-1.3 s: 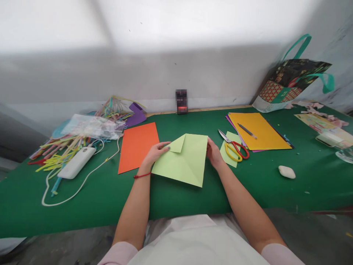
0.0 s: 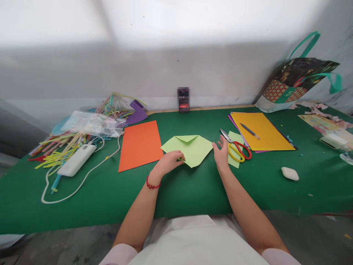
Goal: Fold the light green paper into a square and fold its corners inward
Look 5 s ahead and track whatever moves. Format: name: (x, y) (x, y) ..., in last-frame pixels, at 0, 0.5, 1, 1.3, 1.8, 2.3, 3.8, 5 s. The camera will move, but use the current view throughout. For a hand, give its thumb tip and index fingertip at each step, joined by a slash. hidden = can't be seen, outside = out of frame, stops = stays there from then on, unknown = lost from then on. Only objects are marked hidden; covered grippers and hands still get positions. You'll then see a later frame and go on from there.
light green folded paper: (188, 150) (186, 150) (189, 156) stops
left hand: (183, 162)/(184, 163) (185, 162)/(186, 165) (190, 170)/(184, 173) (187, 166)/(185, 170) (184, 164)/(182, 170) (183, 166)/(182, 168) (195, 178)/(194, 167) (199, 181)/(191, 164)
right hand: (213, 141)/(216, 135) (195, 163)/(193, 163) (193, 168)/(194, 172) (193, 164)/(194, 165) (195, 162)/(202, 169) (195, 163)/(200, 169) stops

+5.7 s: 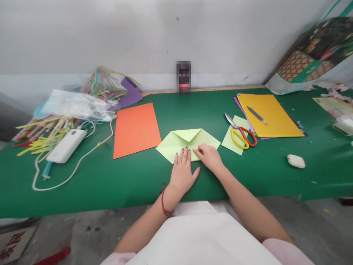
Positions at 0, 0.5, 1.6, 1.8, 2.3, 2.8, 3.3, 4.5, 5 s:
left hand: (197, 166)/(190, 151) (197, 165)/(190, 150) (194, 164)/(191, 150) (194, 165)/(191, 150) (192, 163)/(191, 150) (188, 160)/(187, 151) (190, 161)/(187, 150) (188, 159)/(188, 150) (189, 158)/(185, 146)
right hand: (195, 149)/(198, 156) (194, 149)/(198, 156) (195, 149)/(196, 152) (193, 152)/(194, 147) (192, 153)/(191, 143) stops

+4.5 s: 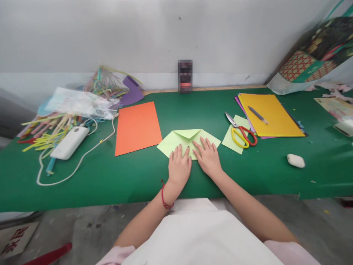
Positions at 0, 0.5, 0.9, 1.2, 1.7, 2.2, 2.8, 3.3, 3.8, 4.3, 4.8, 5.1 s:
light green folded paper: (189, 144) (189, 144) (189, 144) (189, 144) (188, 145) (188, 145) (189, 145) (189, 137) stops
left hand: (188, 157)/(188, 148) (189, 157)/(185, 145) (189, 157)/(190, 146) (191, 158)/(189, 145) (195, 172)/(190, 158) (185, 159)/(186, 151) (174, 132)/(177, 131) (173, 128)/(176, 124) (187, 142)/(186, 131) (188, 142)/(182, 131) (188, 142)/(181, 131) (188, 143)/(188, 134)

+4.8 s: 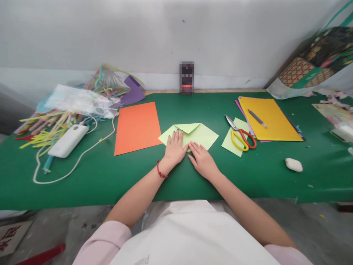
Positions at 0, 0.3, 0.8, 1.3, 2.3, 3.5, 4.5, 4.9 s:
left hand: (188, 143)/(181, 132) (187, 144)/(188, 135) (188, 145)/(189, 136) unknown
right hand: (189, 155)/(187, 145) (189, 155)/(187, 144) (193, 147)/(192, 136) (195, 147)/(192, 137) (198, 147)/(196, 137) (203, 146)/(200, 138) (206, 148)/(199, 139) (207, 148)/(200, 138)

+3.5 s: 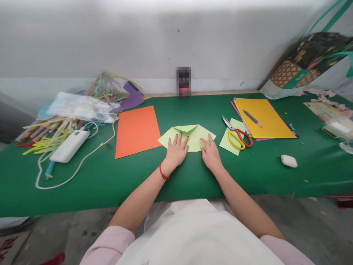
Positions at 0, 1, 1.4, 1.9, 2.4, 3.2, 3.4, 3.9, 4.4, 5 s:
right hand: (202, 147)/(199, 139) (205, 148)/(198, 140) (206, 148)/(199, 139) (208, 151)/(196, 140) (207, 153)/(192, 144) (207, 152)/(192, 145) (204, 149)/(195, 141) (194, 149)/(195, 140) (204, 147)/(200, 139) (191, 150)/(188, 142)

